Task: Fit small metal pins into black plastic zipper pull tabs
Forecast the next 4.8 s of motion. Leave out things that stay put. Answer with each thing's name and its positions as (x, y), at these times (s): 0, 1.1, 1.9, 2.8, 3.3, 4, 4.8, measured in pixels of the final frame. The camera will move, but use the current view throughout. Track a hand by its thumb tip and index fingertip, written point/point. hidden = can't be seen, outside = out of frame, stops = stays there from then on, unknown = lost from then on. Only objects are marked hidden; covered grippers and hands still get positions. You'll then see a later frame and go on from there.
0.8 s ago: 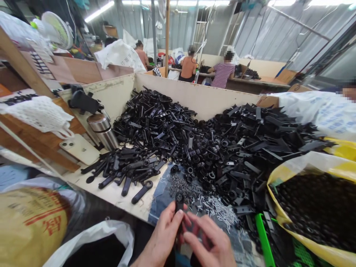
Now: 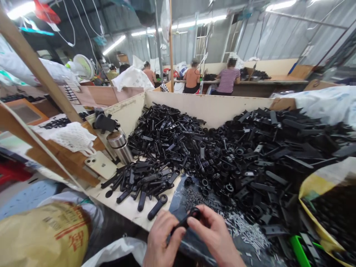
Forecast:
black plastic pull tab with ring end: (186, 220) (197, 187) (187, 225) (209, 238) (208, 245) (208, 247) outside
left hand: (181, 225)/(182, 233) (180, 193)/(180, 190) (194, 212)/(193, 209) (219, 244)/(214, 229) (213, 253)/(213, 234) (212, 251)/(213, 237) outside/(211, 254)
right hand: (188, 216)/(189, 218) (200, 193)/(203, 201) (210, 198)/(211, 204) (225, 238)/(216, 234) (223, 238)/(212, 236) (221, 246)/(210, 230) outside

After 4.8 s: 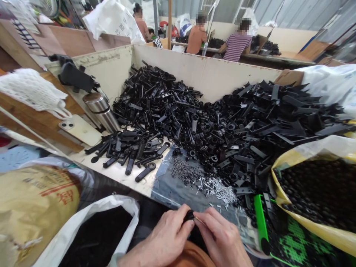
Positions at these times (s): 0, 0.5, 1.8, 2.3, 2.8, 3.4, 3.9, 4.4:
black plastic pull tab with ring end: (189, 217) (188, 235) (190, 189) (181, 188) (179, 195) (177, 199) (160, 182) (169, 175)
left hand: (189, 222)/(188, 207) (187, 242)/(187, 234) (194, 190)/(197, 188) (180, 194)/(183, 178) (187, 196)/(180, 186) (180, 199)/(176, 191) (165, 182)/(165, 184) (169, 176)/(170, 179)
right hand: (199, 221)/(192, 219) (198, 237)/(194, 246) (199, 190)/(195, 183) (188, 182)/(185, 180) (188, 186)/(181, 183) (191, 198)/(186, 187) (197, 184)/(195, 188) (196, 183)/(194, 190)

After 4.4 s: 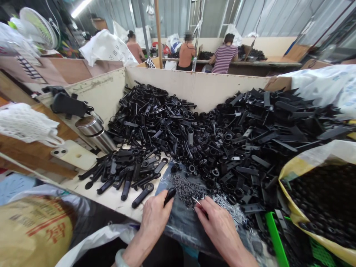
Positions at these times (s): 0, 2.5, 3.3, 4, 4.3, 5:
black plastic pull tab with ring end: (169, 197) (158, 196) (156, 214) (162, 213) (166, 215) (185, 219)
small silver metal pin: (195, 200) (182, 188) (178, 205) (176, 210) (179, 215) (197, 219)
left hand: (168, 198)/(170, 201) (173, 198)/(168, 203) (167, 207)/(168, 215) (175, 207)/(171, 219) (179, 211)/(178, 218) (198, 218)/(193, 227)
right hand: (198, 204)/(197, 213) (183, 196)/(184, 202) (182, 206)/(180, 212) (178, 209)/(177, 214) (181, 215)/(180, 223) (201, 223)/(198, 228)

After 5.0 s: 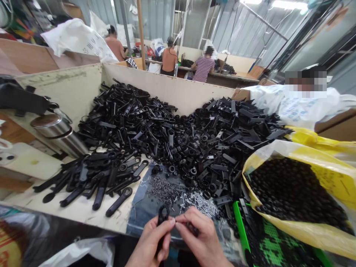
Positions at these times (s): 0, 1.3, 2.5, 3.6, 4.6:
black plastic pull tab with ring end: (162, 220) (167, 231) (167, 222) (157, 209) (152, 226)
small silver metal pin: (174, 219) (179, 222) (168, 224) (172, 214) hidden
left hand: (175, 217)/(171, 227) (174, 242)/(177, 229) (170, 235)/(170, 221) (156, 216)/(159, 207) (161, 221)/(164, 218)
right hand: (178, 222)/(175, 227) (180, 222)/(178, 225) (173, 222)/(174, 235) (176, 217)/(171, 219) (158, 208)/(154, 207)

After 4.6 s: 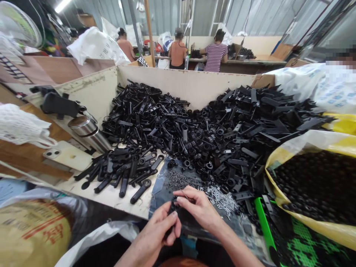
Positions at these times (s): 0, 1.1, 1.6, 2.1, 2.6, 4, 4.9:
black plastic pull tab with ring end: (172, 213) (174, 225) (170, 222) (161, 199) (170, 195) (161, 204) (168, 205)
small silver metal pin: hidden hidden hidden hidden (180, 193) (174, 203) (180, 205)
left hand: (180, 209)/(182, 207) (184, 221)/(184, 221) (177, 216)/(179, 218) (170, 200)/(168, 198) (168, 197)/(172, 199) (173, 198)/(172, 208) (179, 201)/(173, 212)
right hand: (177, 198)/(172, 196) (178, 214)/(172, 206) (187, 202)/(181, 201) (190, 199)/(188, 204) (184, 195)/(183, 199) (179, 201)/(177, 207) (183, 206)/(180, 208)

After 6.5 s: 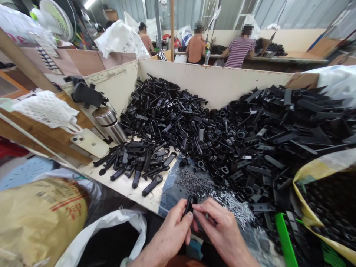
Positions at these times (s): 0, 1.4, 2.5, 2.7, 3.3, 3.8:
black plastic pull tab with ring end: (189, 207) (185, 209) (186, 212) (180, 208) (187, 201) (186, 193)
flat black plastic tab piece: hidden hidden hidden hidden (239, 155) (194, 197)
left hand: (193, 212)/(194, 213) (191, 208)/(190, 215) (192, 215)/(191, 210) (188, 209)/(184, 207) (188, 194)/(194, 190) (184, 189)/(192, 183)
right hand: (198, 210)/(193, 215) (202, 219)/(192, 214) (199, 226)/(194, 223) (220, 230)/(209, 223) (238, 160)/(239, 161) (201, 214)/(197, 216)

